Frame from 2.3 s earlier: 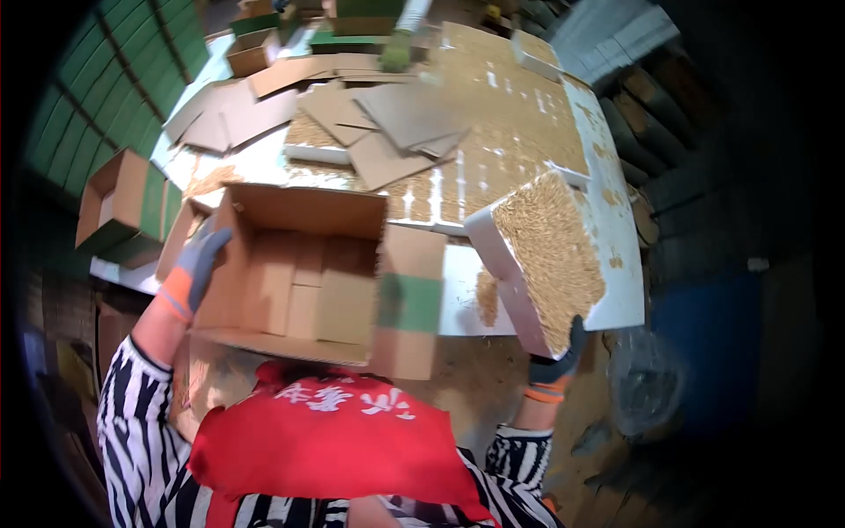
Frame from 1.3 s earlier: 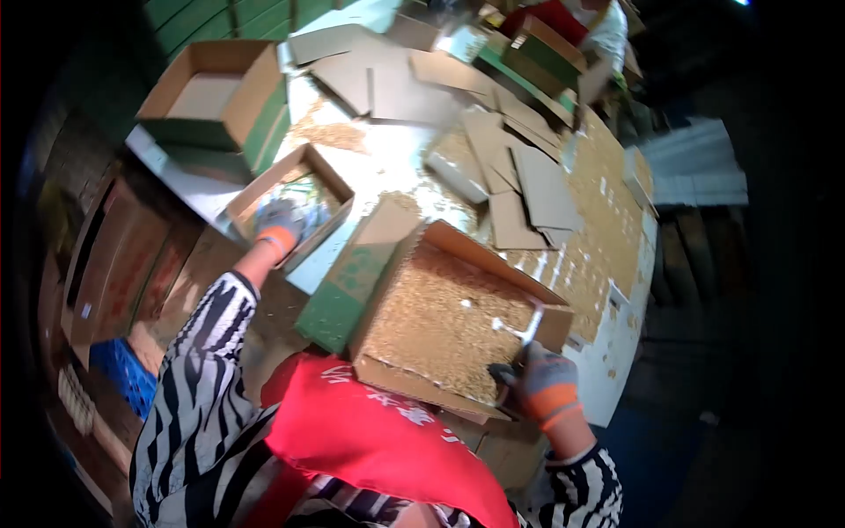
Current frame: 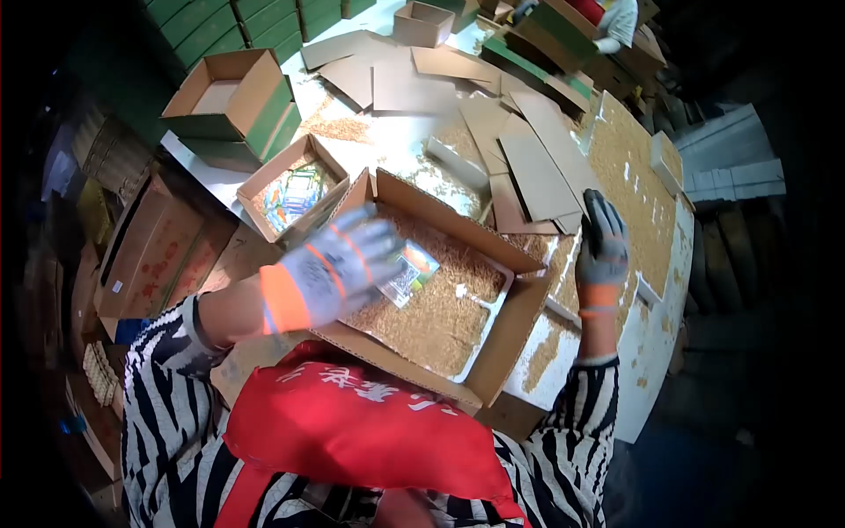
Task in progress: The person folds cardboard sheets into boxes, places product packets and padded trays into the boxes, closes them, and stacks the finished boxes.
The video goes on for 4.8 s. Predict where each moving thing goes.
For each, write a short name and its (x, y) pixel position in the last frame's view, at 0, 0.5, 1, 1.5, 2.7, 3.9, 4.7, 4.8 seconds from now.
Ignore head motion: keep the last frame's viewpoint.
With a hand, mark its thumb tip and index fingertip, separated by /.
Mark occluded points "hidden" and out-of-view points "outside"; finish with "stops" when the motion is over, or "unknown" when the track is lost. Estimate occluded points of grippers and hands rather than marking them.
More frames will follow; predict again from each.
green and brown cardboard box: (429, 290) (410, 293) (419, 289) (434, 251) (231, 75) stops
green and brown cardboard box: (323, 234) (323, 234) (323, 234) (323, 234) (323, 234) (434, 385) (408, 321) (402, 327)
flat cardboard sheet: (557, 148) (418, 283) (211, 70) stops
left hand: (363, 281)/(393, 257) (334, 239)/(359, 212) (377, 280)/(365, 234) (308, 215)/(323, 171) (188, 141)/(184, 132) (324, 307)/(346, 285) (370, 312)/(393, 275) (384, 320)/(393, 270)
right hand: (584, 224)/(583, 200) (433, 370)/(426, 342) (496, 320)/(514, 295) (498, 297)/(494, 271) (302, 130)/(332, 105) (447, 399)/(495, 348) (422, 363)/(471, 313) (431, 359)/(482, 298)

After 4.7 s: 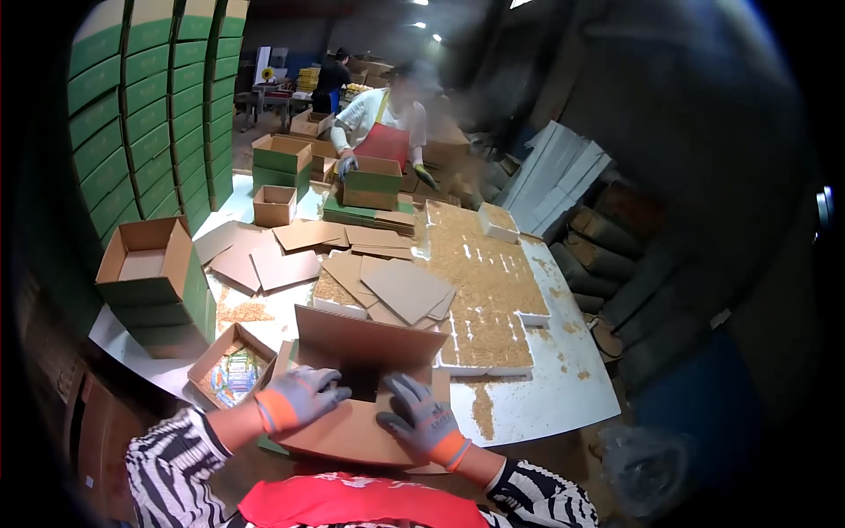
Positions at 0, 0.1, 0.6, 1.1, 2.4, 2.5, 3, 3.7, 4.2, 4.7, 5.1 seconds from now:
green and brown cardboard box: (363, 389) (362, 391) (362, 415) (339, 379) (338, 385) (337, 385) (314, 405) (342, 383) stops
white foam tray of husks: (499, 341) (499, 341) (499, 341) (499, 341) (518, 400) (504, 378) (348, 375) (341, 389) stops
flat cardboard sheet: (408, 289) (408, 289) (408, 289) (408, 289) (408, 289) (408, 289) (408, 289) (408, 289) (405, 288) (408, 254) (350, 394)
colourful product packet: hidden hidden hidden hidden hidden hidden hidden (236, 375) (225, 375) (261, 349) hidden
left hand: (338, 400)/(340, 377) (349, 404)/(339, 374) (327, 374)/(296, 336) (265, 355)/(271, 329) (262, 382)/(278, 375) (269, 380)/(279, 363) (281, 354)/(282, 338) (241, 383)/(224, 378) (217, 375)/(213, 378) (252, 332)/(258, 316) (261, 360)/(261, 344)
right hand: (386, 413)/(394, 367) (388, 402)/(392, 347) (450, 372)/(440, 371) (390, 457)/(378, 438) (545, 428)/(537, 421) (546, 412)/(534, 403) (415, 377)/(421, 353) (388, 349)/(387, 347) (401, 316)/(407, 298) (449, 292)/(444, 274) (392, 421)/(374, 416)

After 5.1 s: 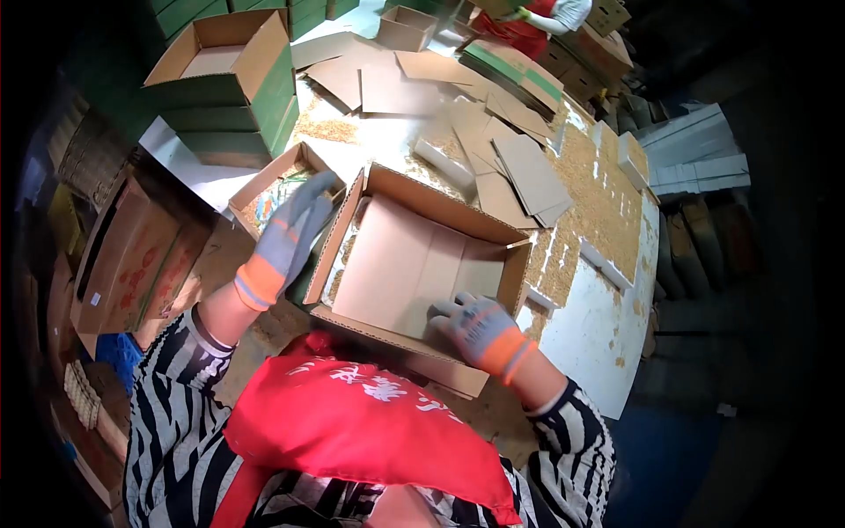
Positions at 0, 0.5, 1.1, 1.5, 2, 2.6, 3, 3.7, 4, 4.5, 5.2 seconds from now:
green and brown cardboard box: (416, 271) (415, 270) (403, 64) (223, 43) (212, 43) stops
green and brown cardboard box: (474, 319) (474, 319) (474, 319) (474, 319) (392, 275) (457, 271) (460, 294) (429, 278) (421, 269) (462, 245) (407, 265)
flat cardboard sheet: (416, 271) (197, 35) (197, 35) (197, 35) (197, 35) hidden hidden hidden hidden hidden hidden
left hand: (324, 206)/(332, 183) (373, 273)/(359, 234) (143, 112)/(157, 93) (153, 104)/(166, 93) (233, 161)/(218, 140) (369, 195)/(381, 148) (391, 216)/(403, 212) (407, 230)/(407, 248) (399, 253)/(377, 164) (345, 201)/(357, 158) (336, 196)/(339, 185)
right hand: (453, 337)/(436, 321) (455, 300)/(469, 285) (435, 94)/(395, 86) (263, 29)/(264, 33) (414, 200)/(444, 182) (567, 319)/(572, 306) (476, 311)/(523, 253) (458, 346)/(470, 300) (475, 275)/(528, 223) (564, 308)/(553, 281) (550, 288)/(566, 299)

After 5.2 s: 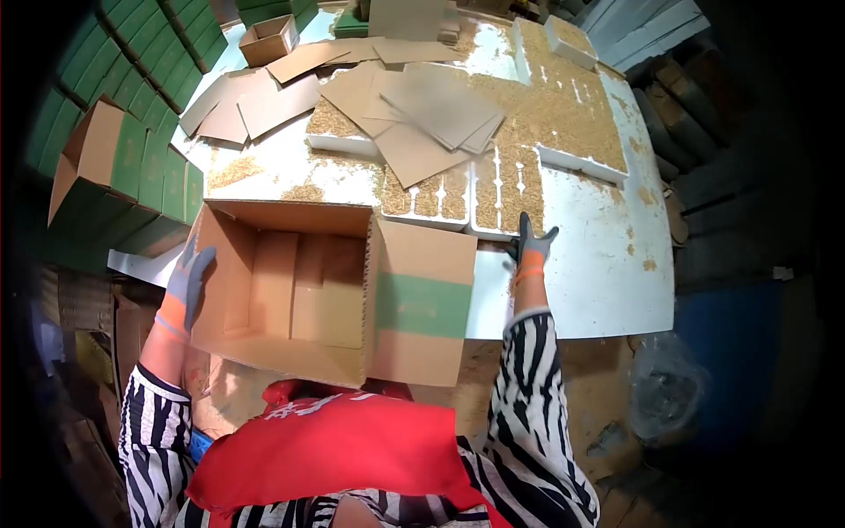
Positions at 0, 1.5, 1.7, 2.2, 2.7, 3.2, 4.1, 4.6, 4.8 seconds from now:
green and brown cardboard box: (288, 288) (236, 292) (238, 310) (283, 283) (283, 283) (283, 283) (288, 280) (211, 103) (95, 99)
white foam tray of husks: (508, 194) (284, 287) (279, 279) (295, 284) (295, 284) (295, 284) hidden hidden hidden
flat cardboard sheet: (440, 108) (440, 108) (440, 108) (440, 108) (428, 104) (389, 66) (301, 287) hidden hidden
left hand: (206, 252)/(214, 237) (214, 247)/(229, 226) (205, 245)/(215, 232) (227, 266)/(209, 262) (208, 266)/(205, 266) (165, 254)/(166, 233) (263, 305)/(242, 263) (74, 245)/(63, 233) (47, 250)/(53, 227)
right hand: (522, 221)/(550, 225) (330, 351)/(372, 253) (304, 321)/(338, 270) (348, 204)/(347, 199) (436, 143)/(444, 118) (455, 117)/(441, 89) (346, 282)/(378, 242) (274, 123)/(258, 127) (131, 72)/(114, 101)

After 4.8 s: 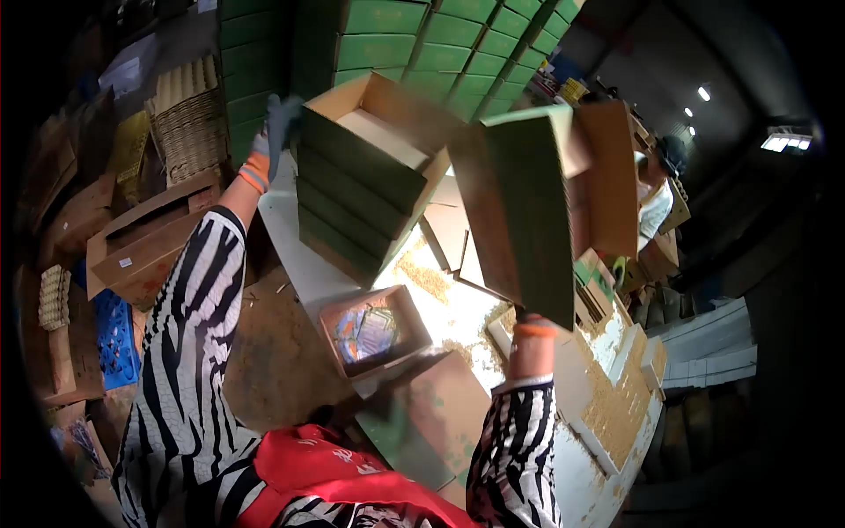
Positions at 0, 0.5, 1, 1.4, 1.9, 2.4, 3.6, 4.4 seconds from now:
green and brown cardboard box: (541, 211) (391, 124) (388, 108) stops
green and brown cardboard box: (425, 422) (425, 422) (453, 445) (515, 469) (498, 491) (505, 464) (464, 425) (428, 415)
white foam tray of husks: hidden hidden (531, 421) (531, 421) (531, 421) (531, 421) (531, 421) (542, 440)
left hand: (277, 110)/(300, 107) (304, 138)/(299, 132) (438, 389)/(424, 360) (488, 436)/(517, 426) (494, 461)/(493, 452) (513, 453)/(492, 452) (454, 378)/(457, 349) (424, 357)/(423, 342)
right hand: (572, 252)/(535, 227) (440, 171)/(454, 160) (515, 478)/(520, 486) (574, 496)/(574, 487) outside/(521, 513) (507, 504)/(519, 476) (517, 506)/(528, 479) (567, 452)/(567, 451)

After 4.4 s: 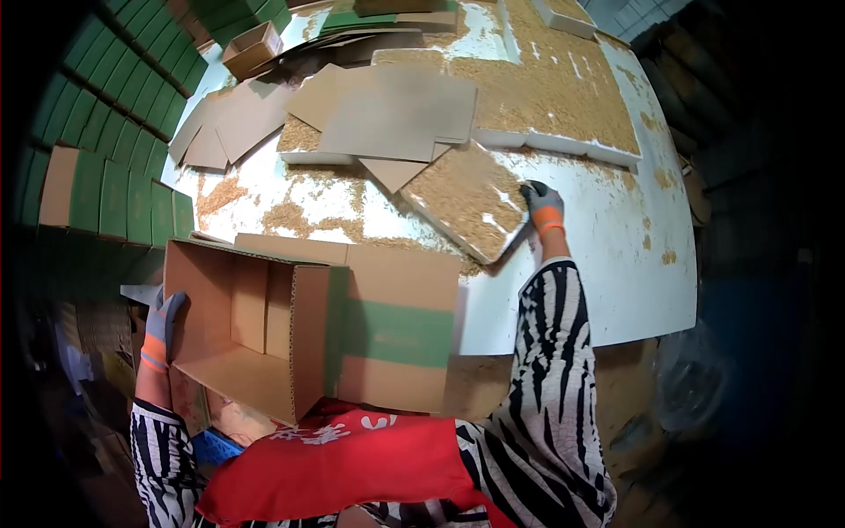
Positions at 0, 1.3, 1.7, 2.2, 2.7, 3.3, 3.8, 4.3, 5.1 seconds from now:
green and brown cardboard box: (251, 323) (222, 309) (233, 338) (248, 310) stops
white foam tray of husks: (469, 201) (315, 278) (227, 308) (275, 307) stops
flat cardboard sheet: (383, 116) (383, 116) (383, 116) (383, 116) (378, 115) (412, 102) (436, 185) (436, 216) (451, 225)
left hand: (178, 297)/(178, 283) (183, 276)/(199, 253) (189, 278)/(203, 261) (218, 287)/(206, 290) (198, 291)/(200, 295) (206, 285)/(202, 292) (213, 284)/(205, 290) (213, 289)/(196, 294) (223, 298)/(217, 297)
right hand: (524, 187)/(527, 184) (419, 397)/(418, 332) (211, 361)/(237, 292) (233, 264)/(245, 243) (360, 168)/(357, 128) (416, 147)/(422, 128) (426, 244)/(444, 219) (424, 294)/(442, 269) (447, 307)/(466, 279)

